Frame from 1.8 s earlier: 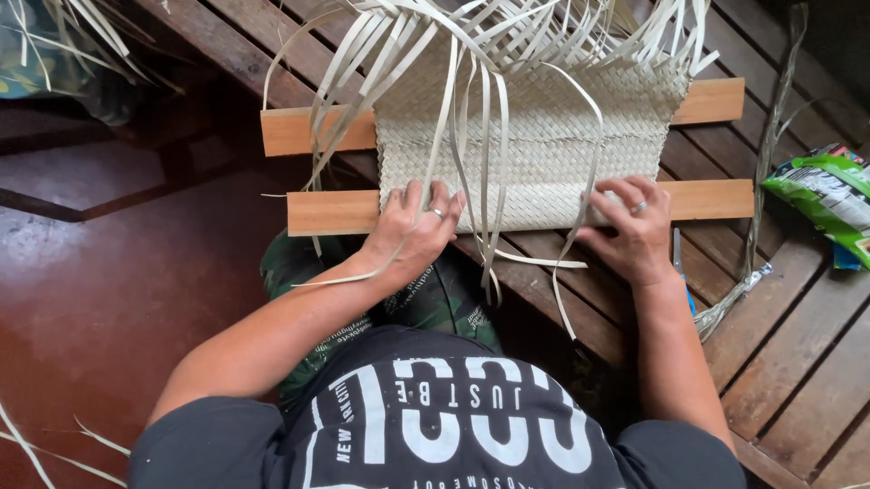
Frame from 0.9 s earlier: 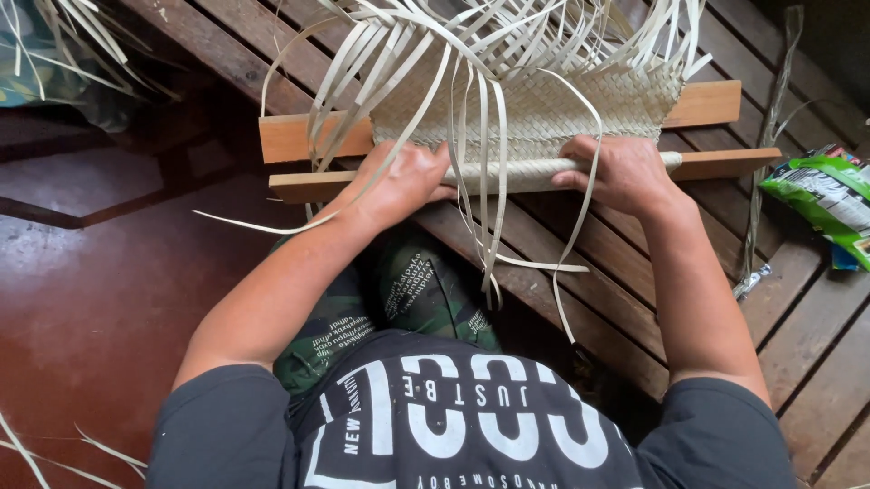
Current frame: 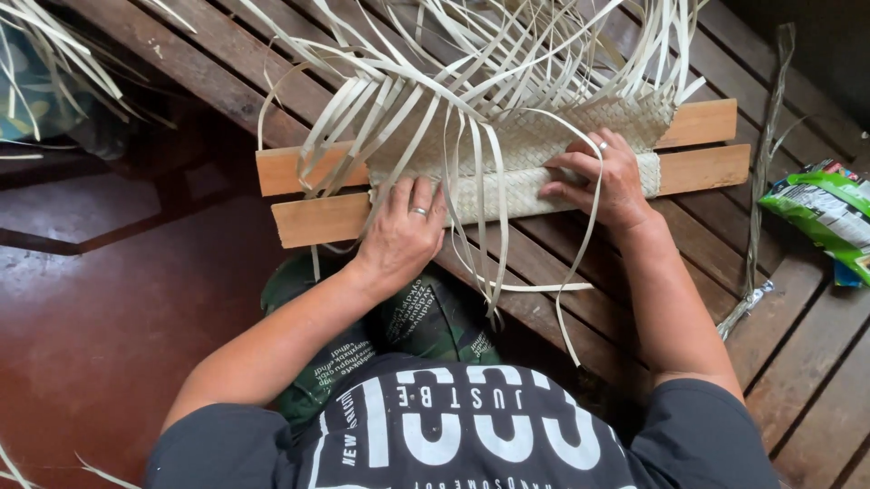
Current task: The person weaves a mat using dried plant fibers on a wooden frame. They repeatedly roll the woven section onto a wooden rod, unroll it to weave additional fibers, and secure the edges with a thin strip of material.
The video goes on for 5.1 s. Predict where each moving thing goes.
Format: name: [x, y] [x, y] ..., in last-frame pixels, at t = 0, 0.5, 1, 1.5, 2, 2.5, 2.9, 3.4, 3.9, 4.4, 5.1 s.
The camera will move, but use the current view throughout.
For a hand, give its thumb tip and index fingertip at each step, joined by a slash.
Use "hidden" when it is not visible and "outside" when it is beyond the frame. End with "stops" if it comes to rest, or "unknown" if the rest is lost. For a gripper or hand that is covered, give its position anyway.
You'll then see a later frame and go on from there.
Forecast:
woven palm fiber mat: [517, 152] [512, 164] [515, 161] [522, 155] [521, 136] [515, 129] stops
flat wooden slat: [513, 193] [517, 201] [518, 196] [523, 188] [521, 164] [512, 146] stops
flat wooden slat: [498, 147] [498, 147] [498, 147] [498, 147] [487, 117] [481, 111] [485, 116] [494, 115] stops
left hand: [439, 212]/[441, 183] [439, 225]/[443, 187] [429, 225]/[430, 189] [384, 235]/[365, 150] [362, 155]/[355, 108] [314, 95]/[298, 104] [311, 115]/[301, 104] [360, 195]/[336, 101] [383, 140]/[347, 110] [392, 187]/[393, 124] [428, 186]/[406, 132]
right hand: [540, 189]/[549, 166] [536, 215]/[549, 172] [531, 221]/[547, 165] [540, 210]/[549, 164] [537, 170]/[563, 151] [525, 142]/[546, 125] [531, 132]/[539, 111] [527, 130]/[544, 116] [527, 132]/[541, 120] [495, 170]/[513, 119] [502, 173]/[519, 119]

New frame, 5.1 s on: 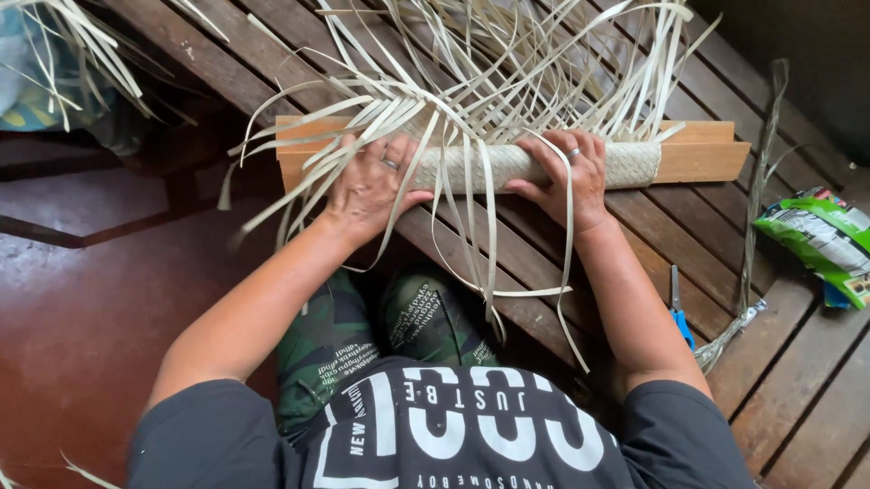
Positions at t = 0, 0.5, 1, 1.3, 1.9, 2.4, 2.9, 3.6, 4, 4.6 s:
woven palm fiber mat: [517, 153] [507, 157] [501, 157] [501, 157] [500, 108] [504, 109] [501, 113] [497, 116] [494, 112] [505, 125]
flat wooden slat: [515, 166] [506, 168] [503, 168] [503, 168] [500, 114] [509, 118] [511, 122] [508, 124] [509, 122] [506, 133]
left hand: [433, 199]/[415, 148] [417, 197]/[395, 138] [401, 197]/[408, 136] [389, 186]/[409, 139] [364, 112]/[394, 78] [376, 116]/[394, 84] [376, 132]/[411, 89] [402, 152]/[409, 88] [399, 165]/[384, 93] [359, 166]/[351, 105]
right hand: [504, 190]/[522, 141] [559, 195]/[586, 142] [577, 191]/[598, 149] [591, 194]/[584, 141] [598, 141]/[580, 87] [611, 149]/[581, 94] [595, 157]/[576, 99] [579, 156]/[573, 100] [583, 153]/[574, 101] [584, 167]/[582, 114]

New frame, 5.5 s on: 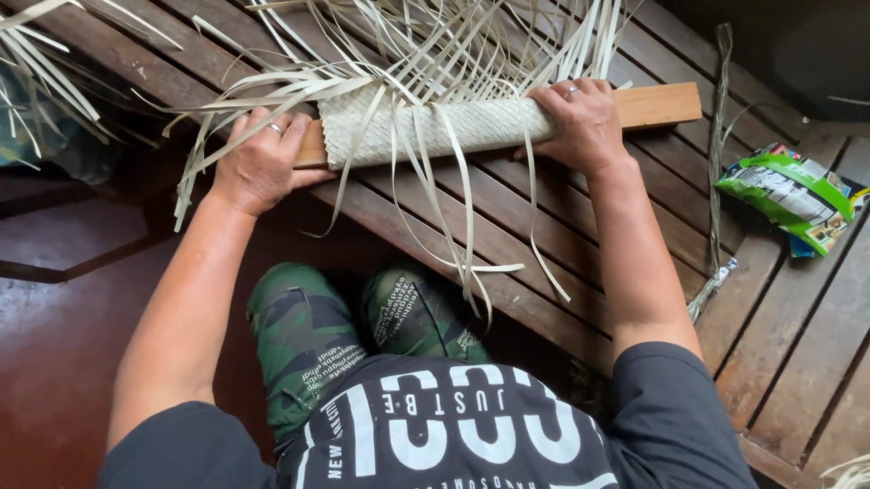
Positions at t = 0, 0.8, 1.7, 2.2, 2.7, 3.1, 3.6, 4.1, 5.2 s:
woven palm fiber mat: [455, 120] [442, 123] [429, 131] [429, 127] [431, 127] [427, 127] [432, 140] stops
flat wooden slat: [465, 125] [443, 131] [422, 139] [427, 136] [430, 135] [429, 135] [430, 149] stops
flat wooden slat: [462, 140] [445, 148] [425, 154] [428, 152] [431, 152] [431, 155] [431, 169] stops
grey-brown tying strip: [715, 170] [715, 170] [715, 170] [712, 205] [698, 173] [674, 162] [615, 177] [638, 150] [646, 144]
left hand: [329, 178]/[301, 118] [421, 185]/[396, 173] [598, 144]/[600, 130] [600, 156]/[607, 99] [593, 144]/[613, 108] [599, 156]/[620, 112] [592, 182]/[614, 144] [592, 183]/[608, 138] [627, 138]/[626, 140]
right hand: [514, 158]/[532, 95] [497, 169]/[520, 104] [569, 177]/[566, 163] [713, 219]/[718, 210] [699, 181]/[696, 175] [681, 174]/[678, 166] [621, 199]/[623, 186] [628, 154]/[634, 152] [658, 121]/[669, 124]

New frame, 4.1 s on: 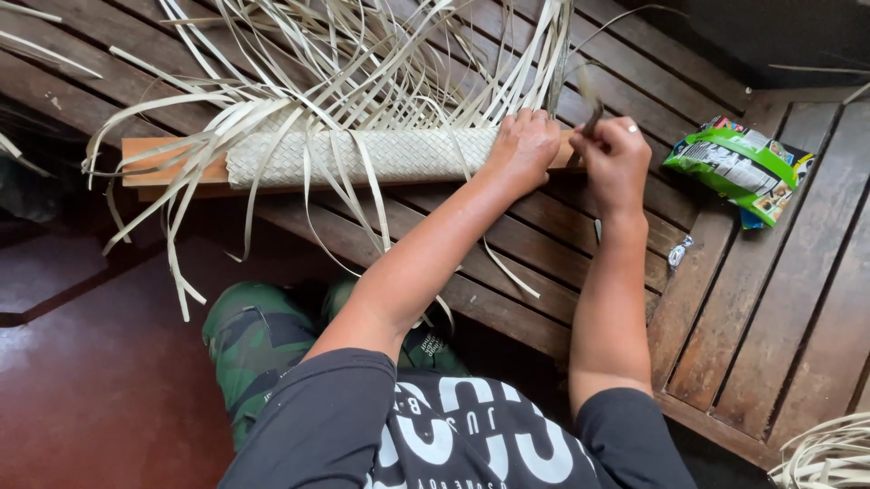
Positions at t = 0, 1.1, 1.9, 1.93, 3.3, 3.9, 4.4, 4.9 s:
left hand: [540, 174]/[548, 128] [564, 127]/[564, 129] [571, 118]/[567, 103] [571, 118]/[566, 116] [561, 139]/[567, 145] [569, 128]/[559, 146] [576, 122]/[569, 130] [566, 105]/[563, 119]
right hand: [566, 143]/[572, 141] [590, 108]/[602, 110] [568, 91]/[580, 82] [578, 92]/[587, 81] [571, 150]/[573, 147] [575, 146]/[585, 130] [605, 129]/[598, 136] [591, 166]/[575, 183]

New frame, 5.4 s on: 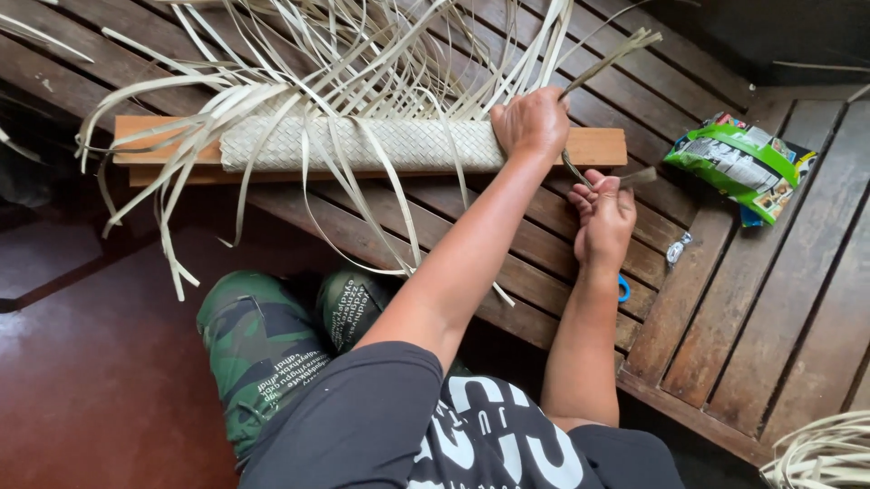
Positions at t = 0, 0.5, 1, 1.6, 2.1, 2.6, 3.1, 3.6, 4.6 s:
woven palm fiber mat: [370, 136] [370, 136] [370, 136] [370, 136] [370, 136] [370, 136] [370, 136] [370, 136] [388, 134]
flat wooden slat: [370, 144] [370, 144] [370, 144] [370, 144] [370, 144] [370, 144] [370, 144] [370, 144] [387, 143]
flat wooden slat: [374, 167] [374, 167] [374, 167] [374, 167] [374, 167] [374, 167] [374, 167] [374, 167] [392, 160]
grey-brown tying strip: [567, 152] [573, 136] [569, 131] [572, 138] [564, 124] [561, 131] [564, 130] [557, 136] [535, 129]
left hand: [566, 102]/[565, 113] [578, 142]/[567, 147] [574, 146]/[582, 130] [566, 131]/[566, 130] [572, 121]/[566, 122] [566, 141]/[571, 130] [569, 124]/[560, 130] [540, 113]/[556, 125] unknown
right hand: [615, 175]/[597, 185] [579, 140]/[593, 132] [554, 146]/[574, 125] [586, 124]/[596, 123] [554, 138]/[566, 128] [573, 141]/[574, 135] [566, 147]/[572, 148] [562, 169]/[561, 182] [511, 162]/[509, 164]

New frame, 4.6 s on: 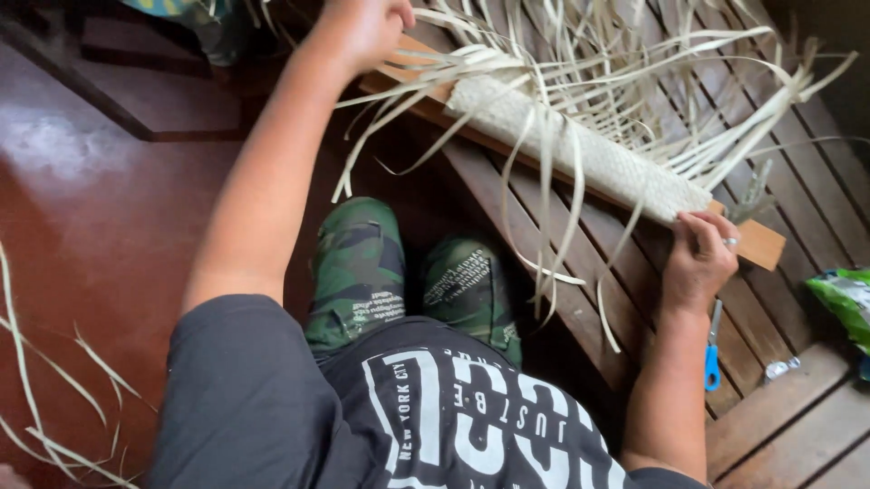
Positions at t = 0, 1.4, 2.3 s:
woven palm fiber mat: [578, 143] [582, 160] [624, 159]
flat wooden slat: [574, 149] [580, 168] [606, 180]
flat wooden slat: [560, 166] [571, 183] hidden
right hand: [677, 216]/[679, 217] [695, 214]/[699, 216] outside

